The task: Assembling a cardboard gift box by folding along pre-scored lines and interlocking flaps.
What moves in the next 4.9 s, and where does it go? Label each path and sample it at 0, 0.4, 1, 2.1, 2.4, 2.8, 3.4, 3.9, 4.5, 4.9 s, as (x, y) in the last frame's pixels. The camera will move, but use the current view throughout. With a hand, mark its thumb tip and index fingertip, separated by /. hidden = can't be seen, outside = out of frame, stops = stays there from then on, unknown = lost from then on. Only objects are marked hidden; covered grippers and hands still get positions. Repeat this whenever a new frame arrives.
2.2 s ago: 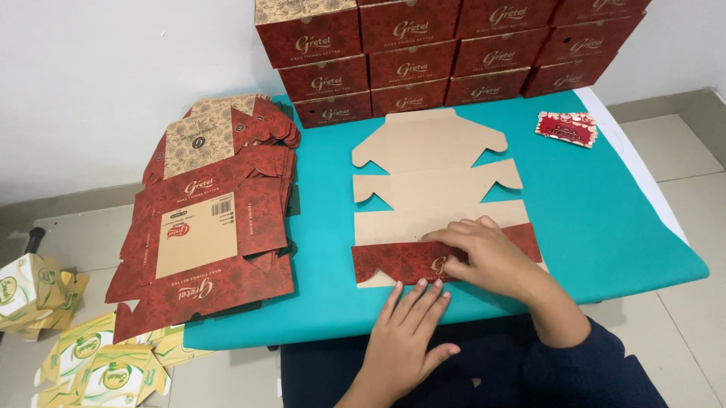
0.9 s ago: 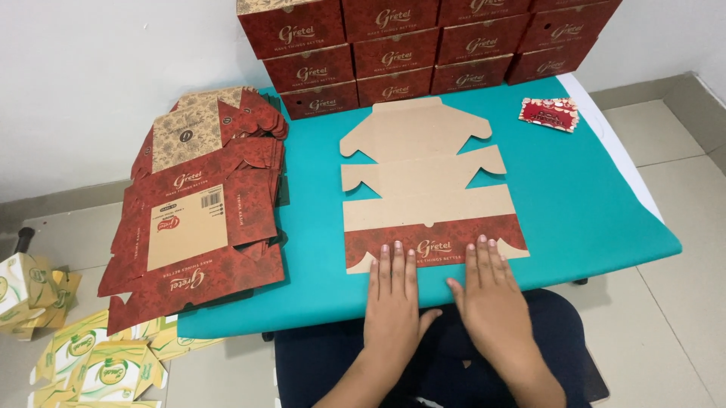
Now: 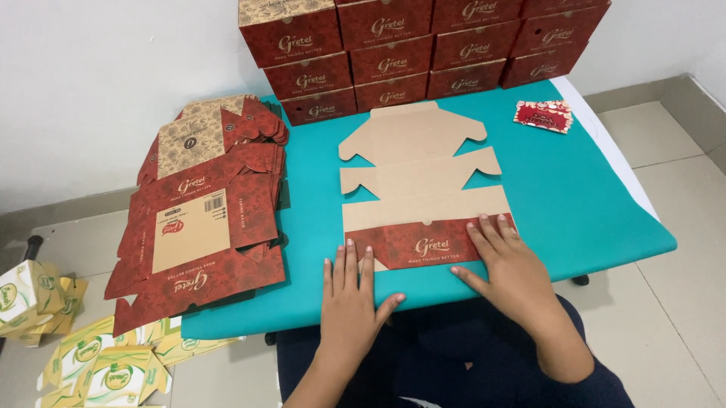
red and tan cardboard box blank: (423, 190) (424, 188) (421, 219) (425, 207) stops
left hand: (406, 294)/(365, 249) (413, 279)/(396, 237) (385, 288)/(384, 267) (451, 303)/(413, 239) (445, 302)/(420, 241) (434, 289)/(417, 245) (448, 302)/(417, 252) (450, 305)/(413, 259) (434, 283)/(407, 261) (374, 238)/(356, 220)
right hand: (450, 270)/(476, 227) (457, 258)/(453, 232) (461, 267)/(464, 258) (429, 261)/(428, 241) (435, 267)/(431, 247) (427, 274)/(431, 255) (456, 265)/(458, 245) (446, 274)/(448, 253) (452, 202)/(449, 182) (467, 195)/(469, 182)

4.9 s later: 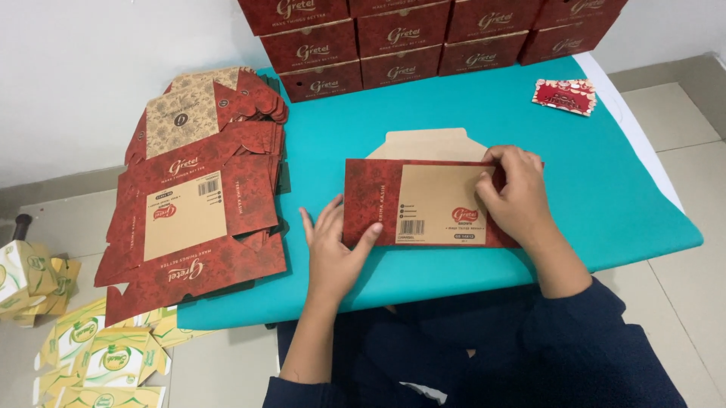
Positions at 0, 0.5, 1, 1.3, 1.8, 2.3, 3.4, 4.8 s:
red and tan cardboard box blank: (437, 195) (451, 186) (443, 176) (434, 170) (441, 165) (437, 166) (434, 166) (509, 182)
left hand: (382, 225)/(363, 205) (379, 219)/(368, 231) (373, 224)/(355, 192) (383, 221)/(359, 185) (459, 264)/(431, 217) (453, 265)/(426, 219) (462, 276)/(418, 221) (366, 254)/(351, 228)
right hand: (482, 181)/(486, 166) (443, 240)/(437, 213) (443, 203)/(428, 189) (441, 194)/(431, 179) (442, 226)/(440, 217) (462, 219)/(471, 227) (471, 225)/(476, 217) (452, 252)/(446, 238)

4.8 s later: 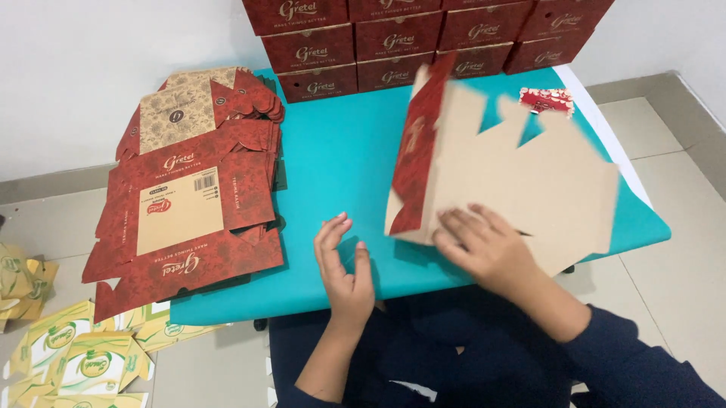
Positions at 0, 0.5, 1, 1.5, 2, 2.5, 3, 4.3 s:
red and tan cardboard box blank: (499, 176) (470, 187) (460, 188) (451, 187) (449, 188) (455, 190) (457, 187) (471, 185)
left hand: (363, 246)/(349, 221) (376, 270)/(391, 242) (359, 262)/(358, 251) (345, 233)/(329, 202) (359, 268)/(352, 233) (376, 261)/(357, 232) (392, 257)/(369, 230) (390, 246)/(369, 227)
right hand: (445, 243)/(439, 230) (442, 272)/(437, 256) (444, 280)/(438, 250) (377, 270)/(366, 256) (365, 267)/(365, 241) (376, 261)/(376, 237) (430, 285)/(425, 235) (446, 267)/(433, 231)

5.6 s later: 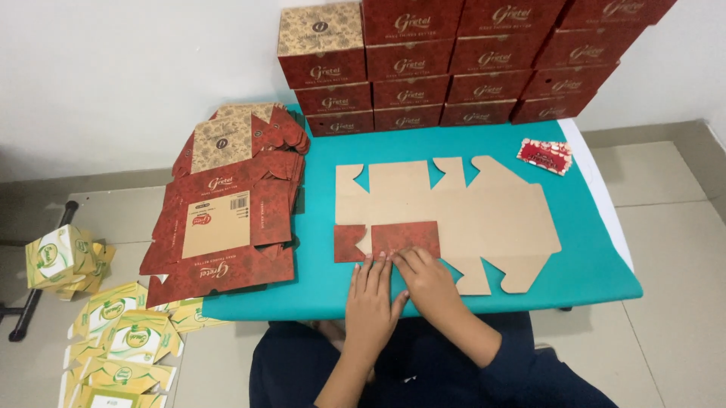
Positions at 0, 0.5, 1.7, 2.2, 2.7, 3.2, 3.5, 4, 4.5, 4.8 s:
red and tan cardboard box blank: (442, 221) (435, 218) (434, 215) (432, 214) (436, 211) (434, 213) (435, 214) (436, 213) (435, 210) (436, 206)
left hand: (409, 291)/(386, 259) (412, 291)/(388, 258) (433, 276)/(426, 249) (441, 278)/(432, 247) (452, 282)/(438, 251) (454, 287)/(437, 253) (456, 283)/(442, 252) (500, 298)/(477, 252) (503, 299)/(484, 255) (502, 298)/(486, 255)
right hand: (402, 277)/(394, 253) (423, 280)/(426, 252) (458, 294)/(459, 264) (452, 235)/(454, 214) (456, 267)/(456, 254) (453, 289)/(449, 255) (505, 290)/(501, 256) (496, 253)/(504, 230) (518, 258)/(516, 243) (505, 263)/(505, 243)

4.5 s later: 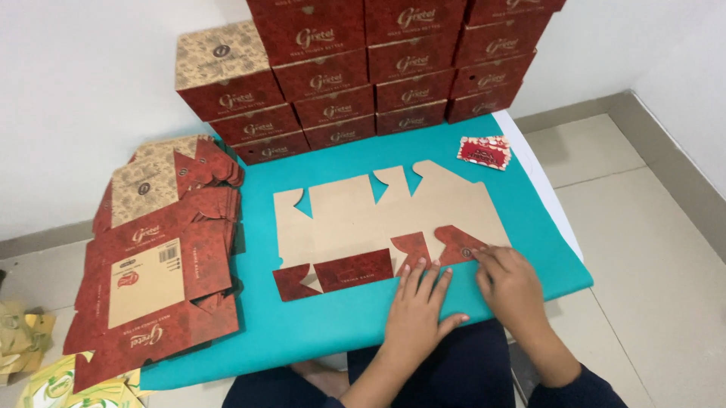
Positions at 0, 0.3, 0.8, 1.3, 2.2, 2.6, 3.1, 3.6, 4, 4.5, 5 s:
red and tan cardboard box blank: (390, 230) (391, 226) (390, 226) (397, 228) (402, 236) (402, 235) (401, 234) (401, 232) (418, 251) stops
left hand: (471, 315)/(447, 270) (470, 314)/(448, 270) (469, 312)/(447, 268) (465, 322)/(449, 284) (387, 371)/(371, 339) (371, 345)/(370, 334) (371, 345)/(371, 341) (372, 344)/(371, 342) (322, 344)/(323, 335) (314, 295)/(306, 274) (322, 305)/(320, 292)
right hand: (481, 267)/(477, 252) (469, 274)/(466, 253) (465, 287)/(465, 258) (496, 273)/(490, 256) (416, 344)/(403, 325) (407, 353)/(396, 337) (403, 350)/(394, 331) (444, 338)/(438, 323) (442, 348)/(424, 327) (357, 291)/(358, 280) (349, 276)/(350, 236)

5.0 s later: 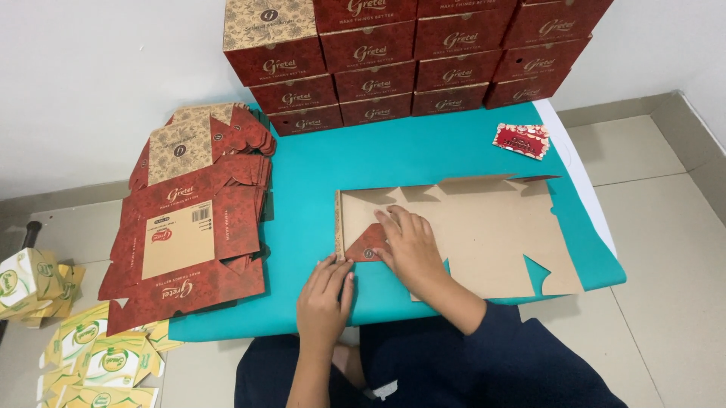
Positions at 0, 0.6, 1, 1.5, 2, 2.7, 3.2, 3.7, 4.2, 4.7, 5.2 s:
left hand: (350, 274)/(348, 262) (375, 284)/(347, 260) (383, 276)/(357, 249) (381, 273)/(351, 271) (394, 286)/(368, 242) (442, 311)/(409, 265) (440, 308)/(408, 263) (435, 313)/(406, 265) (450, 316)/(431, 255) (479, 314)/(434, 256) (480, 304)/(445, 250)
right hand: (376, 249)/(380, 210) (387, 281)/(386, 254) (405, 283)/(402, 258) (426, 315)/(416, 274) (437, 298)/(430, 280) (421, 255)/(424, 227) (434, 283)/(428, 257) (428, 288)/(424, 258) (448, 316)/(441, 270) (491, 247)/(504, 214) (475, 257)/(474, 238)

